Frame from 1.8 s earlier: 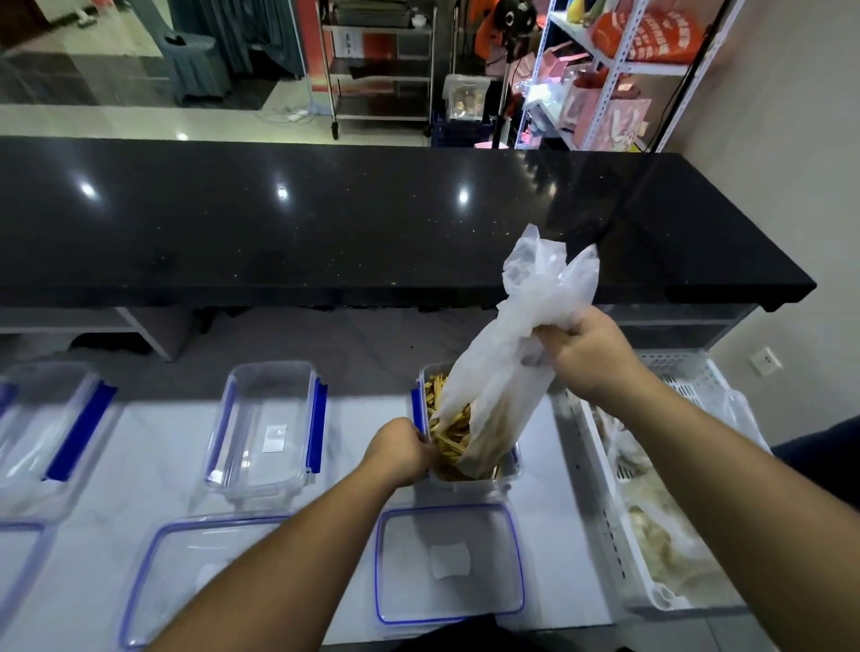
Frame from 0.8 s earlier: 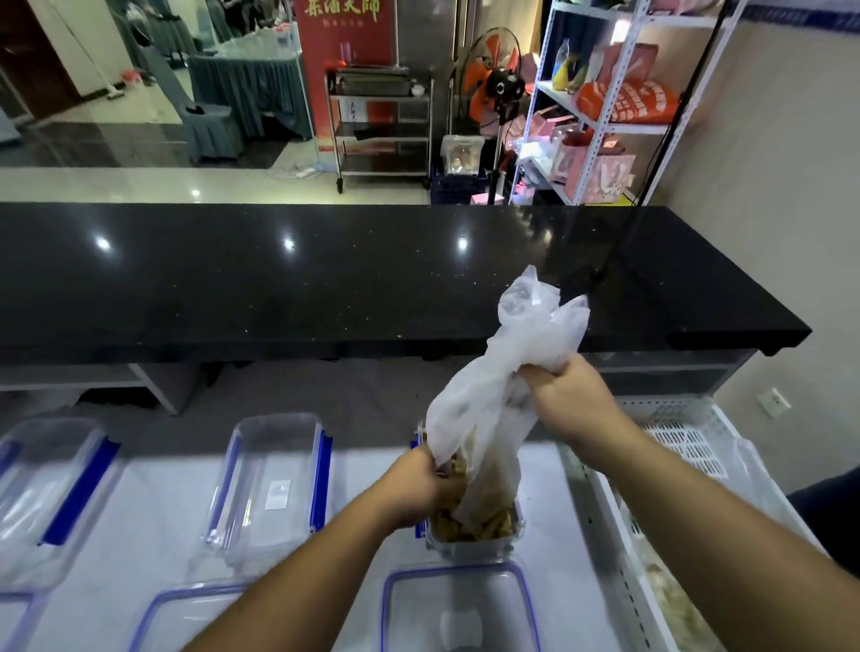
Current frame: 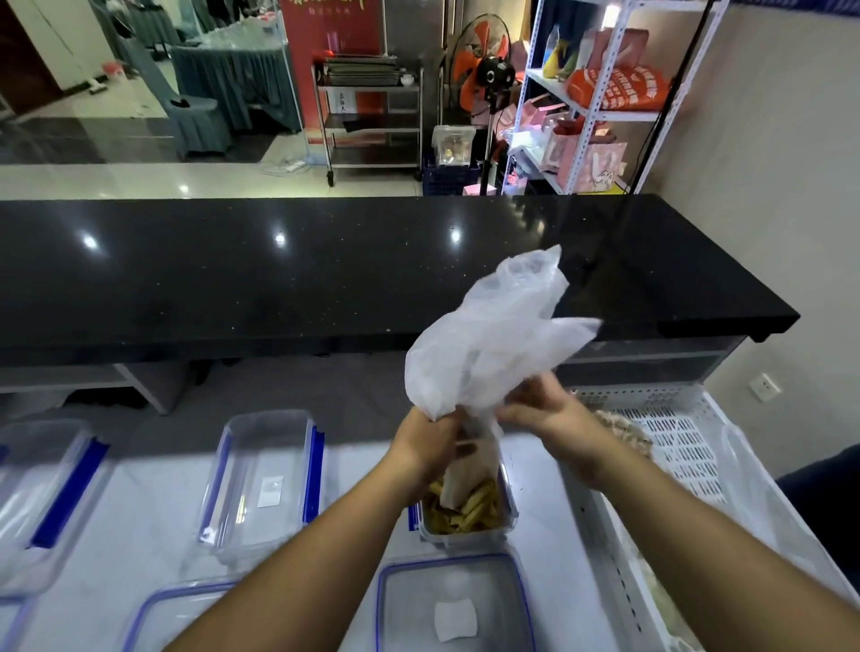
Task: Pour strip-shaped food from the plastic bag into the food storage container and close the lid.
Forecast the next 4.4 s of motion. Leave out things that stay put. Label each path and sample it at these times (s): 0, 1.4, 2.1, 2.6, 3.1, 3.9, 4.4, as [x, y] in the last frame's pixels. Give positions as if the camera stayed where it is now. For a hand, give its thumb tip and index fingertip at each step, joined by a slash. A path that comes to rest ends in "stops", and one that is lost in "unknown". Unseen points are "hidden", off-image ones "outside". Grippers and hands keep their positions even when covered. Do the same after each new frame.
large white plastic bag: [490, 347] [495, 311] [500, 338] [509, 335] [502, 337] [527, 360] [606, 428]
left hand: [463, 410]/[477, 397] [496, 510]/[459, 458] [424, 445]/[430, 457] [470, 522]/[447, 450] [471, 485]/[469, 472] [516, 424]/[492, 379] [587, 419]/[607, 402]
right hand: [490, 413]/[495, 370] [480, 385]/[479, 386] [482, 430]/[482, 409] [510, 416]/[497, 418] [496, 396]/[486, 405] [523, 462]/[496, 448] [669, 463]/[663, 410]

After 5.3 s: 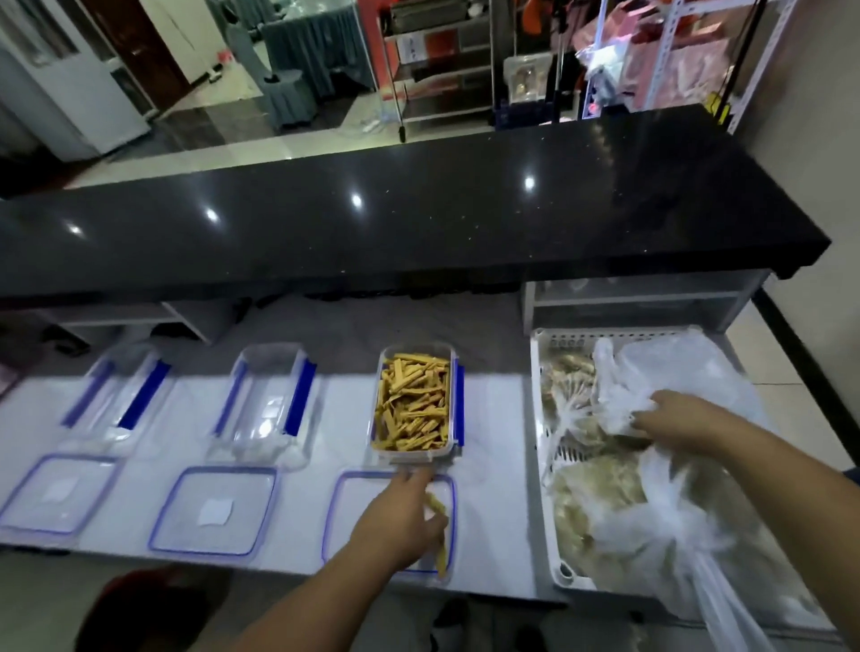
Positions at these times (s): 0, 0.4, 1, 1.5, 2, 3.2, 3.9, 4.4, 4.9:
few loose yellow food strips: [439, 527] [432, 520] [419, 500] [404, 414] hidden hidden hidden hidden hidden
left hand: [444, 512]/[438, 469] [426, 521]/[425, 505] [411, 482]/[415, 474] [407, 405]/[415, 390] [406, 414]/[413, 372] [389, 396]/[396, 360] [392, 425]/[387, 399] [388, 424]/[387, 394] [408, 413]/[412, 373]
right hand: [631, 417]/[647, 413] [660, 392]/[667, 352] [429, 446]/[436, 458] [416, 406]/[401, 412] [421, 410]/[421, 409] [422, 409]/[428, 376] [424, 429]/[430, 398] [416, 440]/[424, 404] [415, 457]/[422, 414]

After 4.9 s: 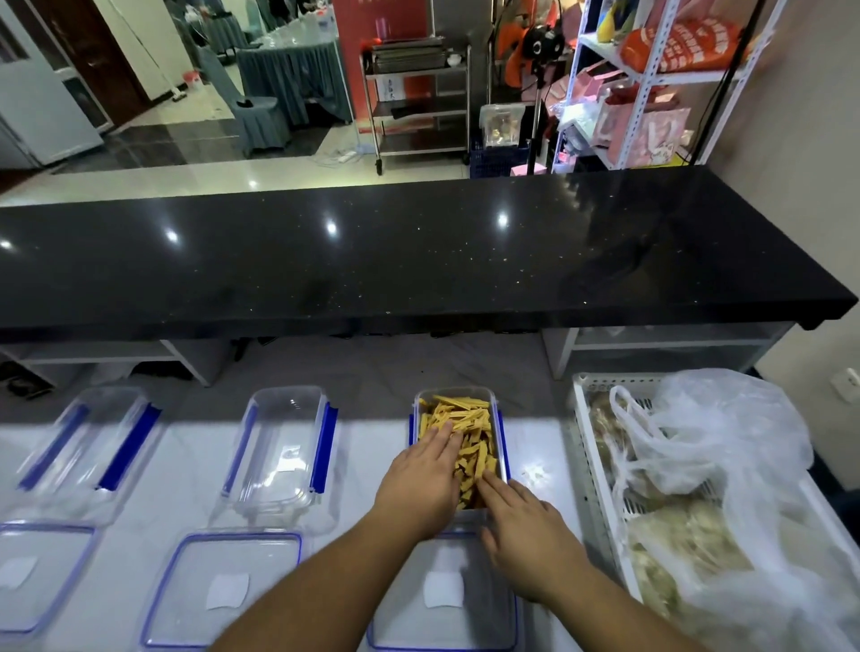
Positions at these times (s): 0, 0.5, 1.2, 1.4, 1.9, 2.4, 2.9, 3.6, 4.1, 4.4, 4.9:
clear lid with blue rim: [445, 589] [445, 589] [445, 589] [445, 589] [445, 589] [445, 589] [444, 602] [480, 512] [458, 452] stops
left hand: [461, 466]/[459, 421] [460, 464]/[456, 419] [441, 444]/[438, 404] [443, 443]/[445, 405] [415, 460]/[412, 429] [434, 528]/[443, 487] [357, 591]/[364, 592] [397, 459]/[412, 456] [422, 445]/[419, 445] stops
right hand: [478, 517]/[476, 467] [477, 465]/[476, 424] [474, 480]/[479, 444] [475, 490]/[474, 455] [492, 498]/[504, 461] [508, 551]/[525, 523] [524, 566]/[512, 587] [490, 543]/[469, 550] [494, 448]/[498, 450] [495, 438]/[501, 437] [494, 442]/[502, 439]

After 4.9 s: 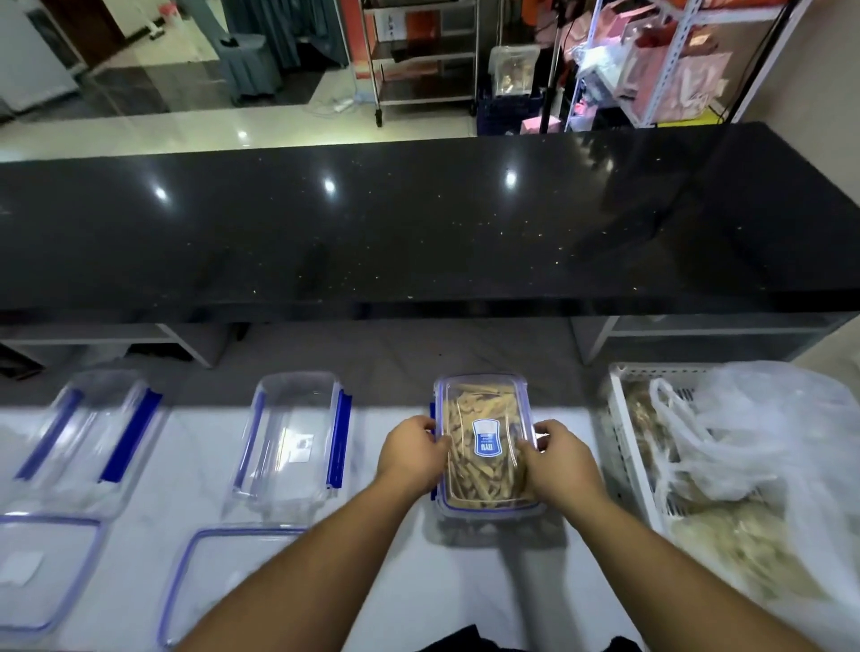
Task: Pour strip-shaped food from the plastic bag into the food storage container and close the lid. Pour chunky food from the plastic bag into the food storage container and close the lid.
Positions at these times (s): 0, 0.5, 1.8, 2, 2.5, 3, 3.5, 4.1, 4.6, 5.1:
small clear plastic bag: [645, 428] [645, 428] [645, 428] [645, 428] [639, 427] [673, 417] [531, 440] [387, 522] [408, 538] [405, 549]
ginger chunks: [644, 426] [644, 426] [644, 426] [644, 426] [636, 425] [661, 428] [530, 451] [384, 546] [406, 549] [400, 559]
left hand: [443, 434]/[442, 432] [450, 426]/[424, 429] [488, 443]/[489, 416] [518, 464]/[527, 444] [548, 488]/[552, 464] [563, 464]/[569, 434] [521, 447]/[526, 425] [351, 537]/[366, 520] [367, 533]/[376, 534] [382, 520]/[373, 521]
right hand: [524, 438]/[530, 433] [521, 436]/[547, 427] [583, 487]/[583, 459] [665, 490]/[652, 455] [694, 488]/[676, 473] [761, 409]/[742, 417] [587, 440]/[590, 457] [364, 518]/[357, 527] [401, 549]/[398, 547] [419, 532]/[423, 541]

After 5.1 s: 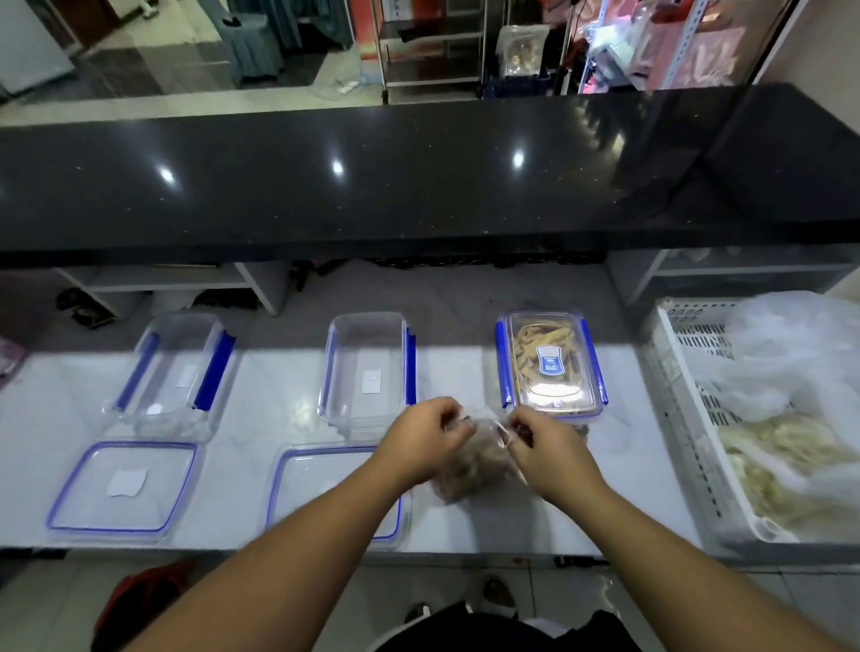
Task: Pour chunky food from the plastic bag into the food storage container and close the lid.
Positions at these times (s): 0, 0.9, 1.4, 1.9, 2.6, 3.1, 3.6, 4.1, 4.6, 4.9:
small clear plastic bag: [476, 462] [479, 443] [458, 413] [449, 344] [392, 340] [363, 345] [356, 317] [370, 295] [437, 357] [587, 356]
ginger chunks: [472, 472] [472, 457] [454, 428] [454, 379] [430, 365] [379, 375] [358, 371] [369, 366] stops
left hand: [472, 421]/[462, 424] [485, 396]/[491, 395] [443, 356]/[452, 365] [426, 272]/[430, 275] [339, 294]/[339, 300] [350, 353]/[356, 352] [333, 360]/[330, 331] [349, 322]/[355, 317] [452, 338]/[452, 337] [563, 344]/[566, 341]
right hand: [504, 432]/[509, 438] [488, 385]/[493, 416] [502, 471]/[493, 474] [469, 394]/[446, 387] [443, 354]/[427, 346] [401, 297]/[393, 312] [352, 258]/[346, 266] [401, 263]/[397, 234] [443, 347]/[440, 316] [613, 363]/[607, 352]

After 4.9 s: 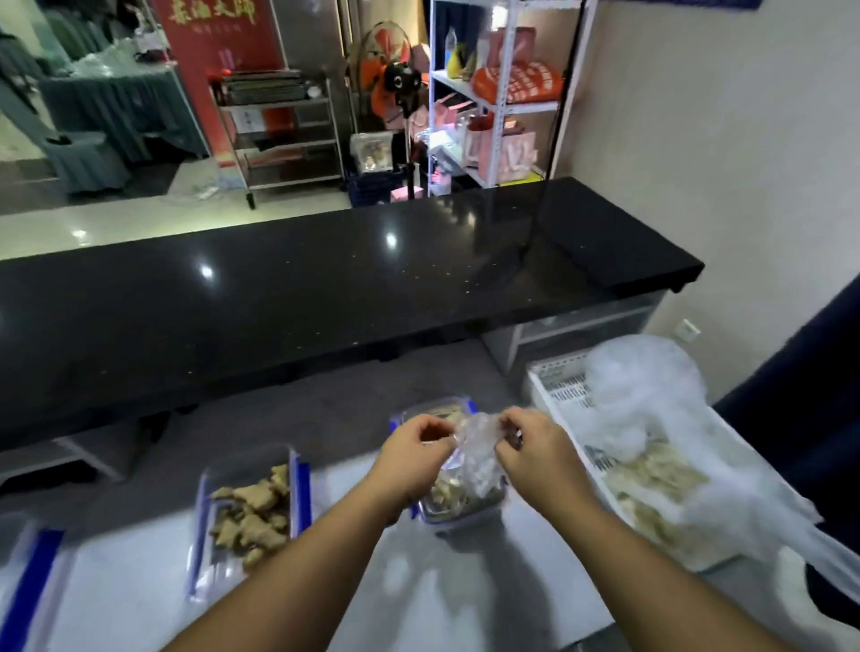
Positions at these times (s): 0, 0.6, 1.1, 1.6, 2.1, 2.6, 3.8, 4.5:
clear lid with blue rim: outside outside outside outside outside outside outside [294, 562]
left hand: [455, 441]/[458, 436] [489, 465]/[500, 456] [459, 463]/[466, 454] [274, 557]/[284, 540] [191, 610]/[204, 585] [190, 594]/[205, 582] outside [194, 535]/[203, 507]
right hand: [504, 447]/[497, 438] [577, 442]/[589, 463] [562, 431]/[574, 389] [340, 544]/[337, 503] [262, 557]/[269, 508] [249, 559]/[257, 513] [323, 592]/[320, 615] [325, 551]/[319, 569]

